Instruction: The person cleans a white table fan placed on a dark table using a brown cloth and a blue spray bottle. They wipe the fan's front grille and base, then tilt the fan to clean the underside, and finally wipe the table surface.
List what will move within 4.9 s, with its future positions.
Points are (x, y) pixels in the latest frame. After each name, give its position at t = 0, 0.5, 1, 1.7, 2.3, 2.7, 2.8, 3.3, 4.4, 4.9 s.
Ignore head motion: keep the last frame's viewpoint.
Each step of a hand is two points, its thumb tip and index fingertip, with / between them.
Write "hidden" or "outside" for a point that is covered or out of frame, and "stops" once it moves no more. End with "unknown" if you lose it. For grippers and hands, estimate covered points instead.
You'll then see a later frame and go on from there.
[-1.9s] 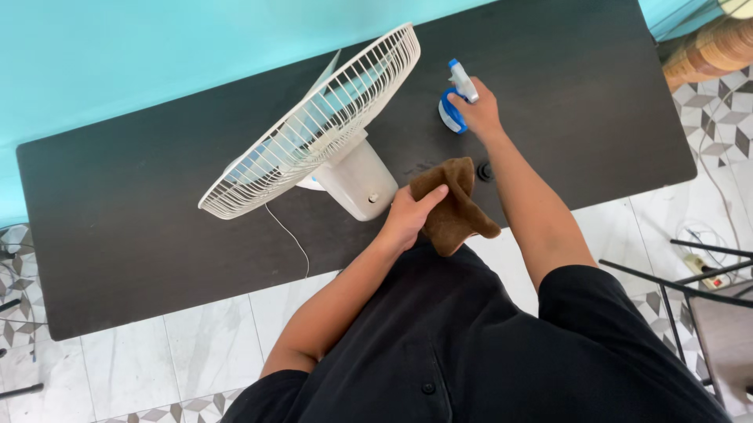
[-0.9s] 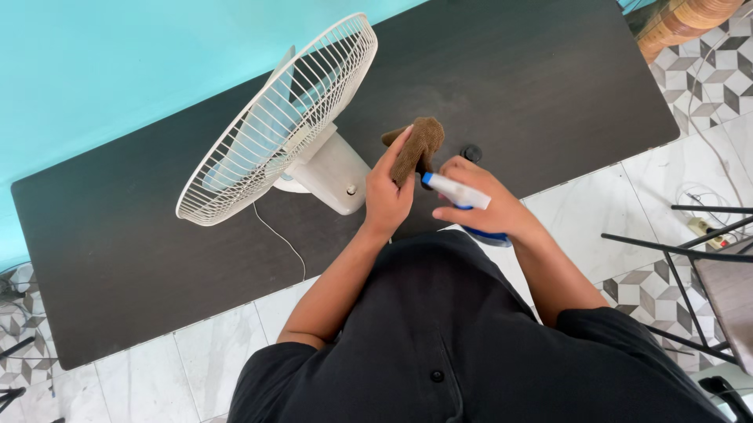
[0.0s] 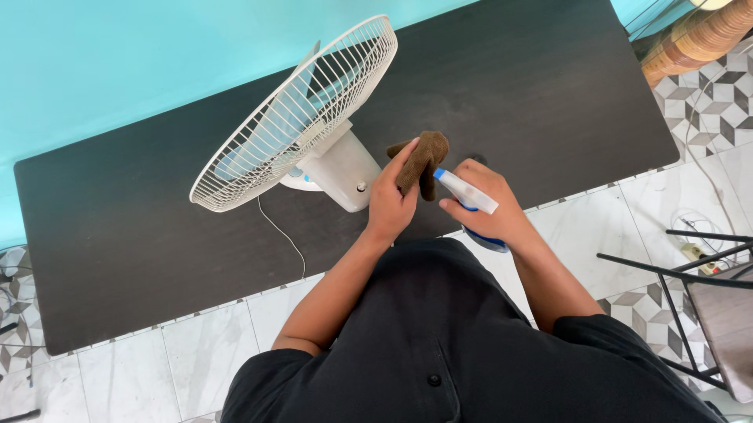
white table fan: (312, 136) (312, 136) (312, 136) (312, 136) (312, 136) (312, 136) (312, 136) (320, 132) (376, 118) (372, 140)
brown cloth: (422, 161) (417, 164) (420, 173) (428, 202) (436, 218) (425, 203) (431, 184) (412, 178) (433, 133) (430, 131)
blue spray bottle: (476, 213) (473, 210) (456, 88) (445, 93) (446, 79) stops
left hand: (415, 176)/(415, 138) (415, 171)/(410, 141) (418, 180)/(416, 153) (423, 211)/(429, 186) (416, 216)/(421, 199) (367, 226)/(331, 184) (304, 221)/(249, 194) (270, 201)/(244, 216) (362, 190)/(343, 151) (365, 188)/(339, 157)
right hand: (444, 202)/(456, 193) (448, 208)/(456, 200) (445, 74)/(461, 70) (439, 102)/(471, 61) (444, 240)/(419, 199) (430, 204)/(407, 182) (433, 184)/(419, 160) (406, 185)/(417, 141) (415, 143)/(430, 109) (415, 143)/(422, 115)

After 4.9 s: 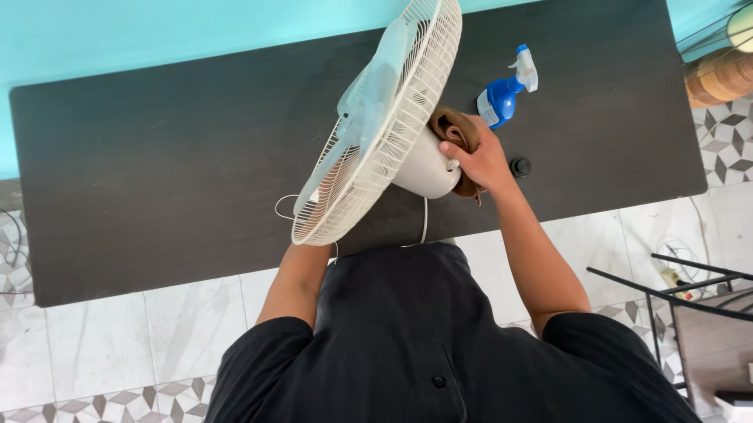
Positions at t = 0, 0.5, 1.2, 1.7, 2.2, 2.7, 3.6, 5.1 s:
white table fan: (388, 134) (377, 137) (371, 137) (368, 133) (373, 137) (359, 139) (365, 140) (378, 143)
brown cloth: (459, 139) (438, 132) (409, 177) (403, 171) (432, 140) (425, 142) (412, 171) (436, 168)
left hand: (370, 181)/(349, 145) (354, 172)/(330, 147) (345, 162)/(344, 139) (343, 161)/(344, 138) (340, 161)/(342, 140) (344, 158)/(349, 138) (346, 176)/(343, 144) (365, 176)/(345, 142)
right hand: (442, 149)/(453, 120) (438, 144)/(439, 119) (406, 199)/(392, 172) (419, 193)/(394, 170) (437, 159)/(425, 132) (429, 168)/(416, 138) (426, 192)/(405, 165) (430, 182)/(425, 154)

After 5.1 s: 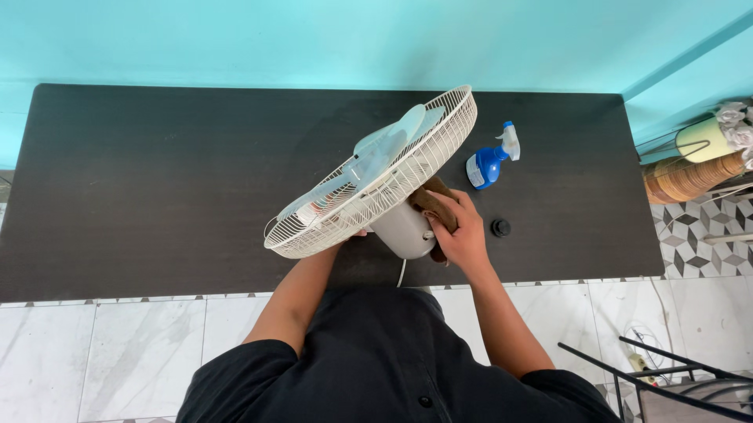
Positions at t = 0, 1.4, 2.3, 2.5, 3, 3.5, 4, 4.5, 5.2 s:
white table fan: (380, 190) (365, 184) (365, 188) (367, 188) (371, 188) stops
brown cloth: (437, 208) (417, 203) (419, 208) (428, 200) (429, 197) (429, 197) (426, 203) (422, 216) (417, 213)
left hand: (366, 214)/(353, 182) (372, 218)/(361, 181) (372, 221)/(364, 182) (372, 222)/(365, 182) (374, 224)/(365, 183) (374, 224)/(363, 182) (374, 225)/(363, 183) (374, 229)/(363, 184) (379, 217)/(366, 179)
right hand: (429, 220)/(428, 193) (424, 230)/(411, 198) (428, 235)/(415, 202) (433, 224)/(424, 192) (431, 222)/(422, 190) (432, 223)/(423, 188) (431, 228)/(420, 196) (432, 241)/(420, 214) (426, 230)/(412, 208)

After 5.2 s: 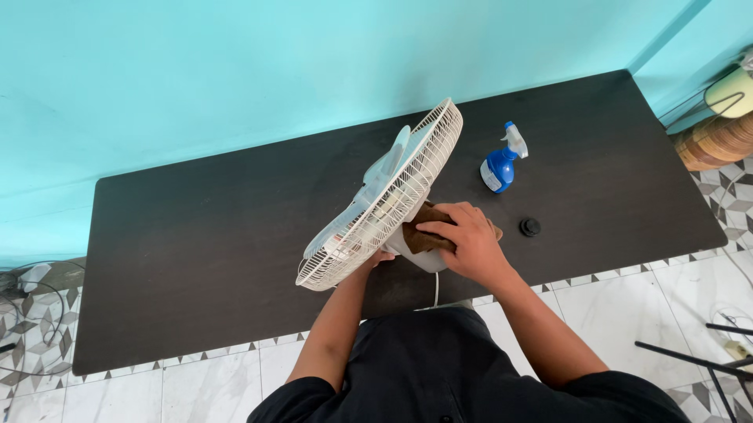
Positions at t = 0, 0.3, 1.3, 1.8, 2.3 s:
brown cloth: (428, 229) (446, 208) (453, 215) (448, 215) (447, 222)
left hand: (399, 238)/(379, 205) (398, 238)/(379, 204) (399, 240)/(379, 206) (396, 243)/(377, 207) (396, 255)/(375, 209)
right hand: (441, 244)/(421, 226) (453, 226)/(437, 203) (451, 221)/(443, 203) (450, 226)/(444, 207) (450, 240)/(444, 216)

